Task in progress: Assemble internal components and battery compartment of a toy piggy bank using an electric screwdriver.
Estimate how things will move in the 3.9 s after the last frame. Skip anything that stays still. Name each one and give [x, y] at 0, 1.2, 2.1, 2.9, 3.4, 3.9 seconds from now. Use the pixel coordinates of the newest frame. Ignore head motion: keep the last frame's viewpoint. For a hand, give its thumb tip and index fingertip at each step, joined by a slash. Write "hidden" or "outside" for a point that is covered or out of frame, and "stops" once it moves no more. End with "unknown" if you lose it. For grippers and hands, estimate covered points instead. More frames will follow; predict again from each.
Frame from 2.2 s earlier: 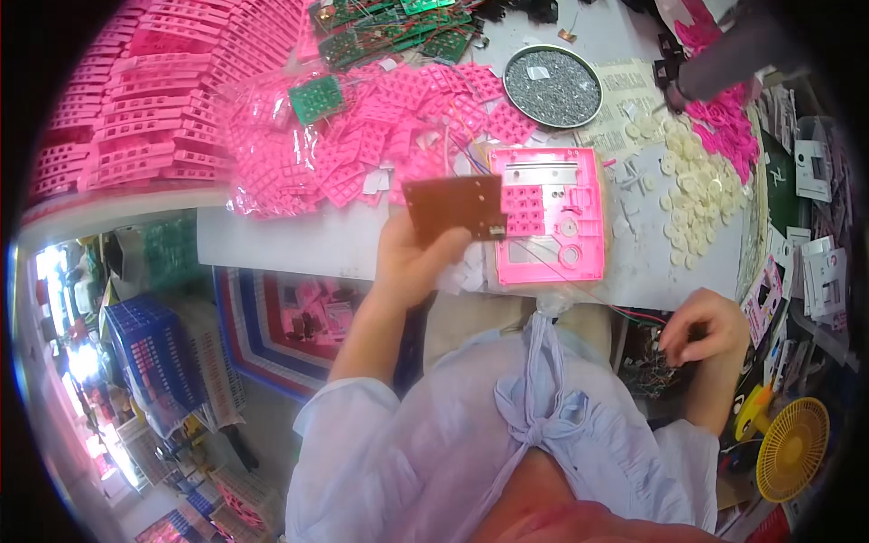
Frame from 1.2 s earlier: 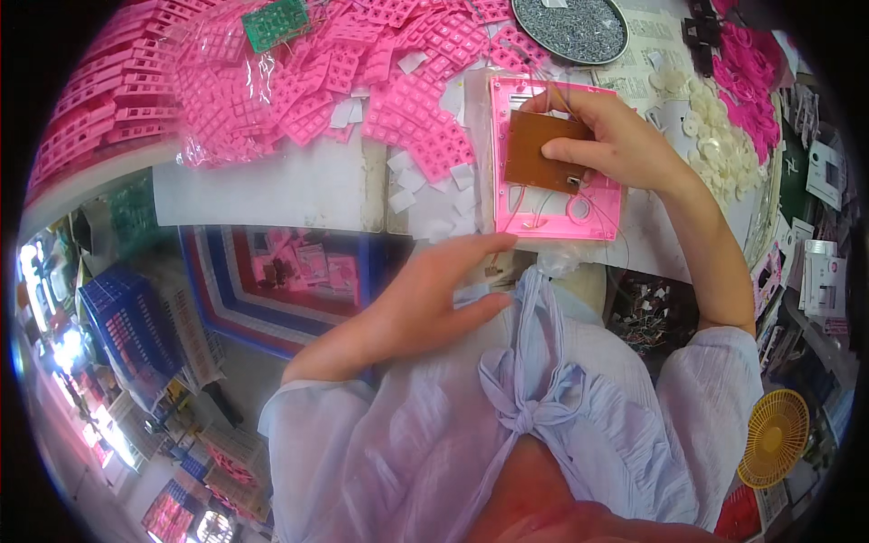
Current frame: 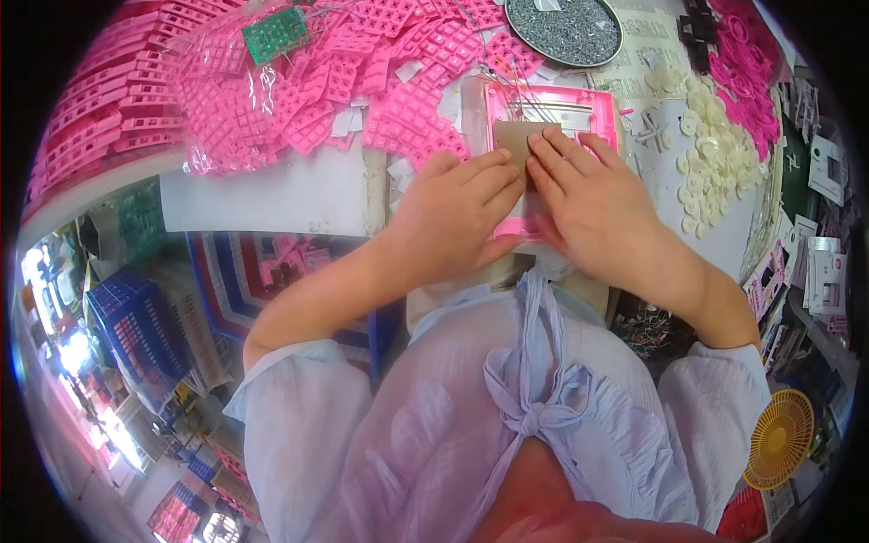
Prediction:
gray electric screwdriver: hidden hidden hidden [756, 152] [772, 228] [758, 204]
left hand: [512, 235]/[518, 183] [551, 34]/[540, 33] [562, 19]/[546, 17] [548, 204]/[553, 194] [550, 207]/[555, 204] [545, 205]/[539, 202]

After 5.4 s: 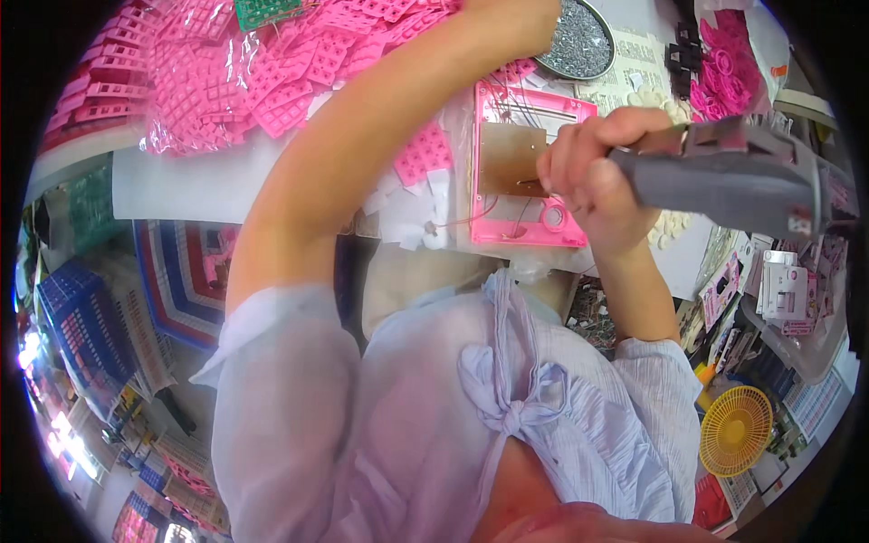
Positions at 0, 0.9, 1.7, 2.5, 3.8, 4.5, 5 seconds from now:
gray electric screwdriver: [706, 176] [730, 207] [661, 107] [752, 71] stops
left hand: [553, 28]/[546, 21] [507, 178]/[510, 166] [500, 237]/[498, 217] [500, 196]/[514, 182] [488, 195]/[491, 177] [493, 195]/[493, 181] [504, 197]/[505, 187]
right hand: [600, 172]/[613, 119] [607, 213]/[621, 134] [521, 99]/[528, 90] [536, 185]/[521, 138] [528, 180]/[528, 180] [527, 183]/[529, 176] [528, 203]/[533, 188]

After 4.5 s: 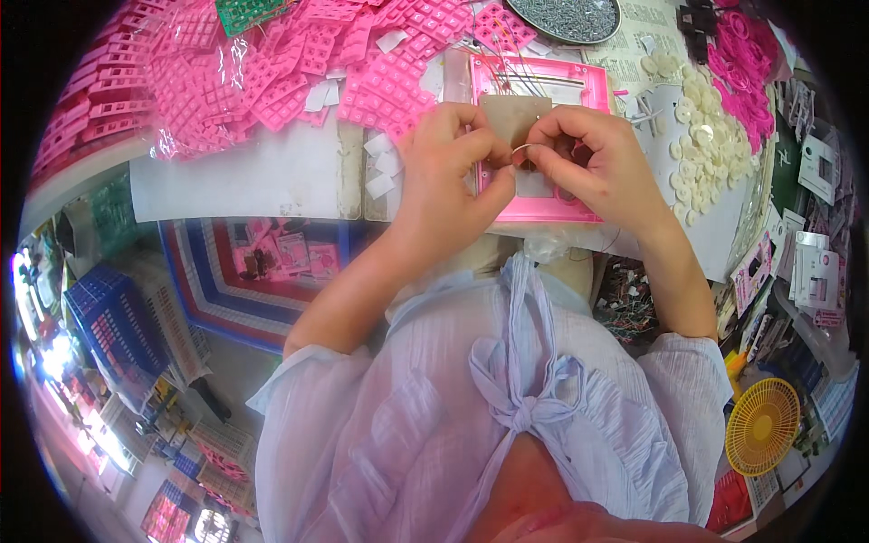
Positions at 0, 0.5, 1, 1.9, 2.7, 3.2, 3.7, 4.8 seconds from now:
left hand: [500, 172]/[498, 157] [510, 173]/[510, 163] [511, 175]/[516, 153] [437, 176]/[428, 178] [522, 192]/[535, 172] [523, 196]/[537, 171] [540, 235]/[549, 223] [532, 231]/[576, 221]
right hand: [534, 157]/[536, 149] [537, 178]/[539, 162] [529, 198]/[528, 181] [524, 214]/[514, 180] [562, 189]/[553, 154] [588, 225]/[596, 212] [585, 222]/[597, 210] [595, 224]/[593, 208]

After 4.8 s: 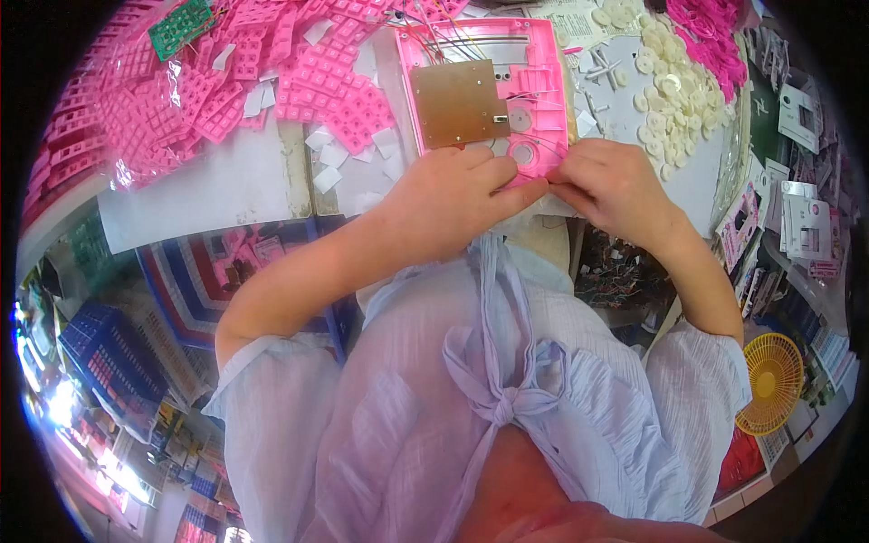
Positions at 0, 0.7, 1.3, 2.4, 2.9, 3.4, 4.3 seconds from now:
left hand: [492, 204]/[537, 188] [494, 212]/[540, 182] [416, 14]/[401, 4] [461, 116]/[465, 100] [458, 117]/[455, 104] [483, 52]/[479, 34] [498, 71]/[490, 68]
right hand: [560, 188]/[555, 171] [469, 59]/[495, 58] [476, 45]/[486, 47] [417, 16]/outside [402, 30]/[380, 31] [514, 35]/[510, 26] [527, 117]/[529, 102]

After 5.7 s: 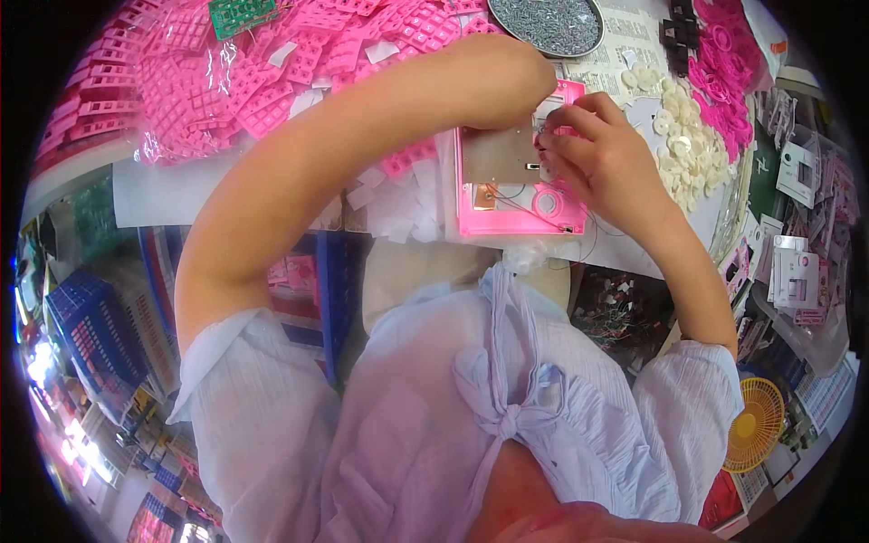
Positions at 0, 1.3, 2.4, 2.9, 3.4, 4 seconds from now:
green circuit board: [243, 14] [243, 14] outside stops
left hand: [518, 103]/[512, 97] [349, 19]/[339, 11] outside [456, 74]/[440, 68] [469, 72]/[453, 65] [457, 112]/[471, 96]
right hand: [555, 156]/[551, 141] [584, 145]/[559, 128] [586, 138]/[582, 122] [507, 92]/[510, 84] [522, 122]/[507, 101] [507, 70]/[509, 59]

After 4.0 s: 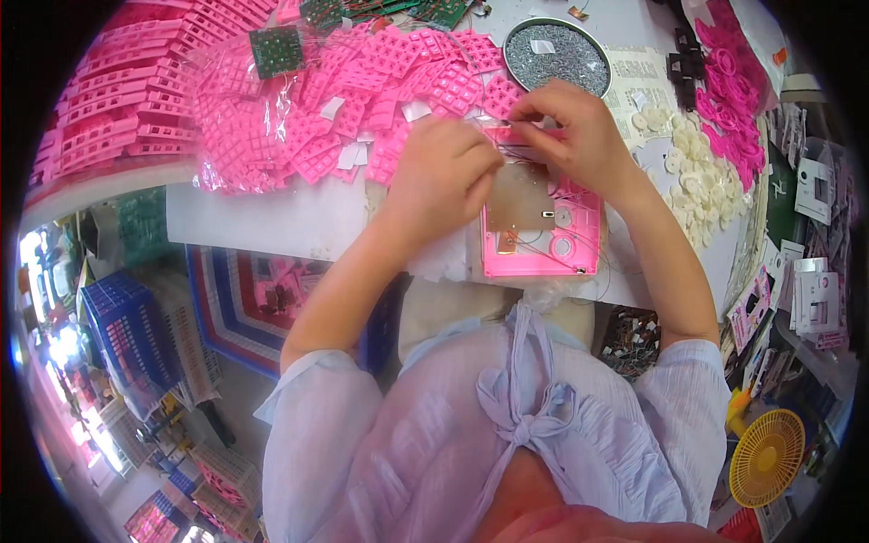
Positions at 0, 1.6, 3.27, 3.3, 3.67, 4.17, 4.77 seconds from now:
black battery compartment: hidden [613, 21] [523, 191] [523, 190] [522, 194] [531, 198] [544, 183]
left hand: [482, 165]/[493, 151] [513, 148]/[513, 143] [528, 168]/[516, 160] [528, 168]/[518, 160] [527, 171]/[518, 163] [526, 174]/[517, 164] [563, 67]/[557, 69]
right hand: [523, 126]/[524, 115] [613, 29]/[627, 16] [561, 203]/[550, 178] [562, 204]/[550, 179] [562, 217]/[557, 194] [563, 214]/[556, 189] [774, 96]/[748, 44]

